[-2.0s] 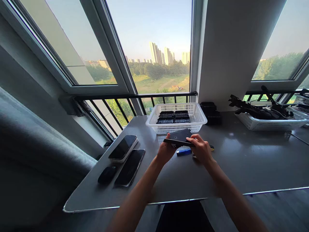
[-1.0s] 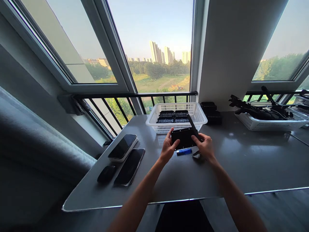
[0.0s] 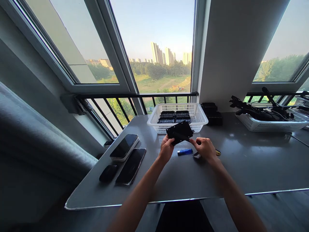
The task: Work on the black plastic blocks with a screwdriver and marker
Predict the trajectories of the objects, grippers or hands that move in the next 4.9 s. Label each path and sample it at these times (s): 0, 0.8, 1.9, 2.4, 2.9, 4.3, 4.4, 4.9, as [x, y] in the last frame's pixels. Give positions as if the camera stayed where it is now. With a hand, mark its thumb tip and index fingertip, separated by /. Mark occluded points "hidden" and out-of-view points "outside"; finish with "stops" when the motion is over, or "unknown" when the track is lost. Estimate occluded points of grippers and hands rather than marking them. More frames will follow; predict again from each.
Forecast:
black notched plastic block: [180, 131] [177, 133] [177, 133] [172, 133] [173, 135] [179, 138] [181, 139] [182, 141]
flat file with yellow-black handle: [195, 143] [194, 144] [195, 144] [198, 142] [197, 142] [200, 139] [200, 139] [195, 141]
left hand: [175, 138]/[175, 132] [174, 136]/[173, 132] [174, 135]/[172, 131] [169, 133]/[167, 130] [170, 134]/[168, 132] [175, 137]/[175, 134] [178, 138]/[177, 134] [181, 142]/[175, 135]
right hand: [190, 140]/[196, 148] [188, 142]/[195, 149] [188, 142]/[194, 149] [192, 139]/[197, 145] [192, 139]/[198, 146] [193, 139]/[197, 142] [191, 140]/[195, 140] [189, 141]/[190, 142]

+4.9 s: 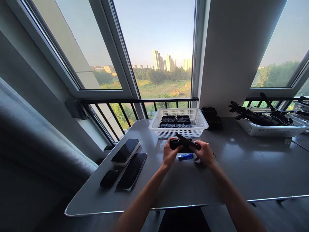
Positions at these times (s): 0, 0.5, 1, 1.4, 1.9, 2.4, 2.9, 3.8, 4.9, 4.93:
black notched plastic block: [182, 146] [178, 144] [180, 146] [179, 145] [176, 143] [175, 143] [175, 143] [183, 147] [176, 145] [177, 145]
flat file with yellow-black handle: [196, 146] [199, 147] [200, 149] [200, 149] [202, 148] [202, 148] [203, 148] [198, 145] stops
left hand: [182, 146]/[176, 140] [180, 146]/[174, 143] [180, 146]/[174, 143] [178, 145]/[172, 143] [177, 145]/[171, 141] [175, 145]/[169, 141] [175, 145]/[169, 141] [181, 146]/[179, 145] [173, 144]/[169, 140] [173, 144]/[170, 140]
right hand: [190, 146]/[191, 146] [195, 142]/[202, 152] [191, 146]/[201, 154] [191, 145]/[201, 154] [192, 145]/[202, 154] [194, 144]/[202, 153] [194, 144]/[203, 154] [189, 147]/[191, 148] [192, 147]/[193, 145] [192, 146]/[194, 145]

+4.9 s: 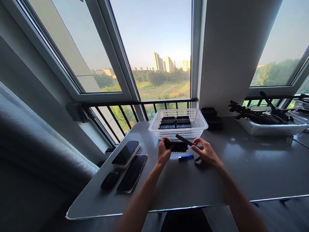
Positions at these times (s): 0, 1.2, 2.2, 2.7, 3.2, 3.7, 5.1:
black notched plastic block: [177, 146] [177, 145] [174, 144] [177, 146] [184, 151] [182, 148] [177, 144]
flat file with yellow-black handle: [197, 148] [200, 148] [203, 149] [200, 143] [197, 145] [199, 149] [209, 150]
left hand: [173, 145]/[170, 142] [173, 146]/[168, 143] [172, 145]/[165, 140] [174, 145]/[169, 140] [180, 147]/[179, 144] [177, 145]/[173, 145] [172, 143]/[169, 142]
right hand: [192, 146]/[194, 146] [193, 145]/[200, 152] [195, 144]/[201, 151] [197, 141]/[200, 149] [192, 147]/[190, 144] [193, 147]/[190, 138] [201, 147]/[200, 146]

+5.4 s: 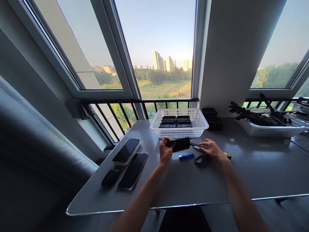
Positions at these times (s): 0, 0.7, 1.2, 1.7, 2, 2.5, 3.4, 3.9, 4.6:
black notched plastic block: [179, 144] [182, 145] [185, 151] [184, 153] [185, 145] [181, 149] [176, 147] [181, 128] [182, 113]
small dark folded sandpaper piece: [202, 160] [203, 146] [201, 148] [198, 150] [198, 148] [196, 148] [186, 153] [194, 120] [194, 104]
left hand: [175, 143]/[171, 142] [177, 144]/[170, 143] [182, 145]/[177, 138] [177, 141]/[179, 142] [179, 141]/[184, 141] [182, 145]/[180, 141] [179, 142]/[176, 138] [182, 124]/[179, 119] [182, 109]/[178, 105]
right hand: [199, 150]/[198, 146] [200, 139]/[198, 139] [204, 136]/[196, 138] [190, 147]/[190, 147] [192, 143]/[194, 144] [194, 143]/[194, 139] [188, 151]/[184, 149] [193, 121]/[189, 115] [195, 105]/[192, 101]

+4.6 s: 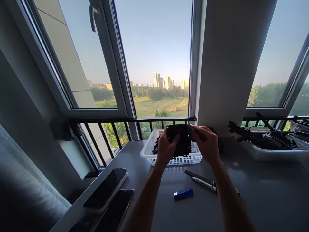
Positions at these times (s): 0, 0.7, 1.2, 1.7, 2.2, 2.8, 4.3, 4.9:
black notched plastic block: [179, 140] [179, 141] [174, 140] [184, 147] [172, 140] [181, 145] [173, 140] [184, 146]
small dark folded sandpaper piece: [193, 133] [195, 137] [185, 157] [191, 142] [181, 152] [189, 143] [182, 155] [189, 142]
left hand: [179, 135]/[176, 130] [179, 137]/[176, 132] [174, 135]/[171, 131] [185, 144]/[185, 138] [171, 136]/[168, 132] [180, 141]/[180, 135] [172, 136]/[170, 132] [182, 142]/[183, 138]
right hand: [194, 132]/[190, 127] [195, 136]/[191, 129] [183, 157]/[175, 155] [190, 142]/[187, 138] [180, 153]/[177, 155] [186, 142]/[185, 138] [181, 154]/[178, 160] [188, 142]/[185, 137]

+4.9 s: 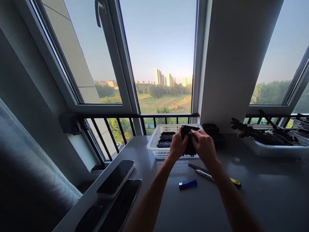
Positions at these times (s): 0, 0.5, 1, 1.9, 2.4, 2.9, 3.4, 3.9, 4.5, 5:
black notched plastic block: [189, 140] [179, 134] [191, 138] [179, 134] [187, 136] [176, 134] [186, 141] [190, 135] [185, 137] [172, 132]
small dark folded sandpaper piece: [194, 136] [185, 146] [195, 134] [186, 142] [189, 139] [180, 156] [189, 135] [188, 135] [193, 136] [177, 155]
left hand: [187, 135]/[188, 132] [176, 129]/[176, 127] [183, 127]/[193, 130] [167, 123]/[179, 119] [178, 125]/[189, 122] [163, 122]/[174, 117] [182, 126]/[194, 124] [183, 127]/[191, 123] [178, 124]/[187, 121] [160, 120]/[170, 115]
right hand: [193, 136]/[190, 131] [184, 147]/[180, 150] [193, 132]/[190, 127] [187, 142]/[180, 141] [187, 139]/[180, 133] [182, 155]/[172, 157] [190, 137]/[185, 128] [190, 138]/[185, 130] [189, 136]/[186, 130] [175, 156]/[168, 157]

